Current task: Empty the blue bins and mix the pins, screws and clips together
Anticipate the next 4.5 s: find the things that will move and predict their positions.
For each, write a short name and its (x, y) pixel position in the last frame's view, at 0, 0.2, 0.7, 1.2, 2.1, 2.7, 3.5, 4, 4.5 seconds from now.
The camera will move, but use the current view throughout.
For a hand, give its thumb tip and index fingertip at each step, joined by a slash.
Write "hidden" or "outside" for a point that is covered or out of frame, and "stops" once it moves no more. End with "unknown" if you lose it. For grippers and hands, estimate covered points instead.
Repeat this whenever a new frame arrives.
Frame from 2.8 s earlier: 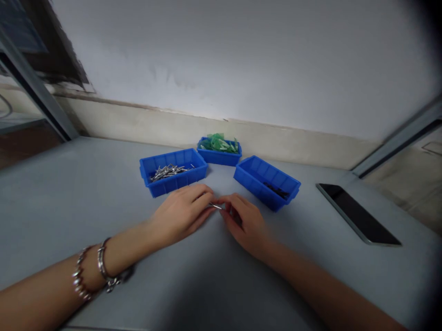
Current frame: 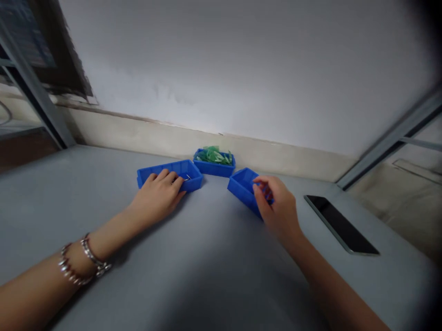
blue plastic bin: (171, 177) (170, 176) (169, 176) (170, 175) (142, 169) (149, 175) stops
blue plastic bin: (254, 191) (256, 188) (259, 188) (262, 191) (261, 192) (285, 191) stops
left hand: (184, 191)/(181, 186) (182, 194)/(181, 186) (180, 198)/(183, 180) (174, 189)/(179, 180) (156, 179)/(154, 176) (172, 191)/(177, 171) (209, 191)/(208, 178) (193, 203)/(211, 195) (200, 230)/(198, 225)
right hand: (256, 187)/(252, 184) (252, 192)/(248, 189) (245, 202)/(244, 187) (248, 204)/(245, 189) (252, 194)/(252, 191) (286, 196)/(285, 200) (275, 197)/(278, 193) stops

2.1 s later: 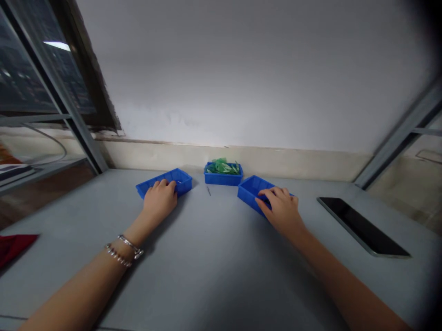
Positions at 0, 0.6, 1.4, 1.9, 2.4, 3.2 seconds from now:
blue plastic bin: (266, 196) (290, 194) stops
silver metal pin: (209, 190) (209, 190) hidden hidden hidden (217, 200)
left hand: (176, 192)/(174, 189) (189, 201)/(191, 184) (220, 199)/(218, 188) (207, 210)/(222, 203) (215, 233)/(213, 229) (221, 198)/(219, 201)
right hand: (259, 198)/(259, 196) (292, 198)/(292, 202) (282, 200)/(286, 197) stops

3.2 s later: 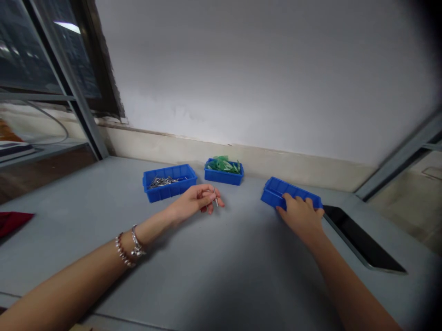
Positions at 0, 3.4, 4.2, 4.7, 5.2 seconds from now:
left hand: (220, 195)/(218, 198) (176, 173)/(176, 172) stops

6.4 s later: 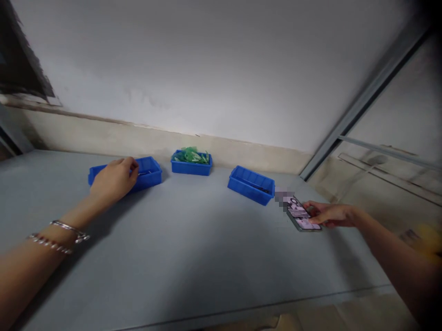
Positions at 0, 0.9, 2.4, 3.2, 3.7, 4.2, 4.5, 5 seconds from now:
right hand: (309, 224)/(302, 214) (305, 219)/(302, 213) (303, 208)/(302, 212) (303, 204)/(299, 205) stops

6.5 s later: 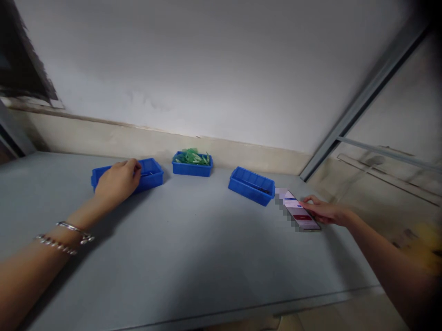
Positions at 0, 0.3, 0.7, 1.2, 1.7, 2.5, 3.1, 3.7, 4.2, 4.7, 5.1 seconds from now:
blue plastic bin: (251, 186) (251, 186) (252, 186) (252, 186) (251, 192) (247, 187) (247, 188) (244, 183) (244, 182) (240, 180) (234, 181)
pile of black screws: hidden hidden hidden hidden (257, 201) (254, 196) (253, 195) (254, 193) (255, 192) (249, 190) (237, 188)
left hand: (139, 170)/(138, 169) (139, 170)/(139, 169) (140, 169)/(138, 167) (152, 179)/(146, 179) (150, 183)/(146, 179) stops
right hand: (300, 200)/(303, 206) (303, 179)/(306, 179) (231, 182)/(231, 177) (239, 190)/(239, 181) (235, 193)/(231, 192) (228, 196)/(229, 192) (226, 198)/(228, 193) (227, 193)/(230, 192) (228, 192)/(229, 192) (226, 192)/(222, 191) (224, 196)/(217, 195)

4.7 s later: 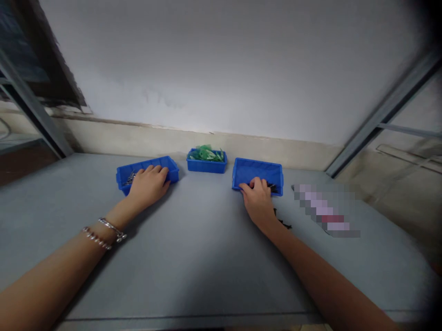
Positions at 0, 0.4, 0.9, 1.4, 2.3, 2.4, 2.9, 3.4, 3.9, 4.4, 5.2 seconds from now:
blue plastic bin: (258, 177) (251, 178) (251, 178) (251, 179) (251, 181) (251, 181) (250, 181) (245, 177) (244, 177) (241, 179) (250, 169)
pile of black screws: (269, 188) (256, 185) (254, 186) (254, 187) (254, 190) (254, 190) (254, 190) (247, 201) stops
right hand: (244, 190)/(239, 188) (242, 193)/(234, 192) (271, 177)/(267, 166) (268, 174)/(267, 170) (274, 180)/(270, 176) (274, 180)/(270, 177) (270, 182)/(266, 179) (268, 184)/(261, 183) (266, 186)/(260, 186) (261, 190)/(256, 189) (267, 186)/(271, 186)

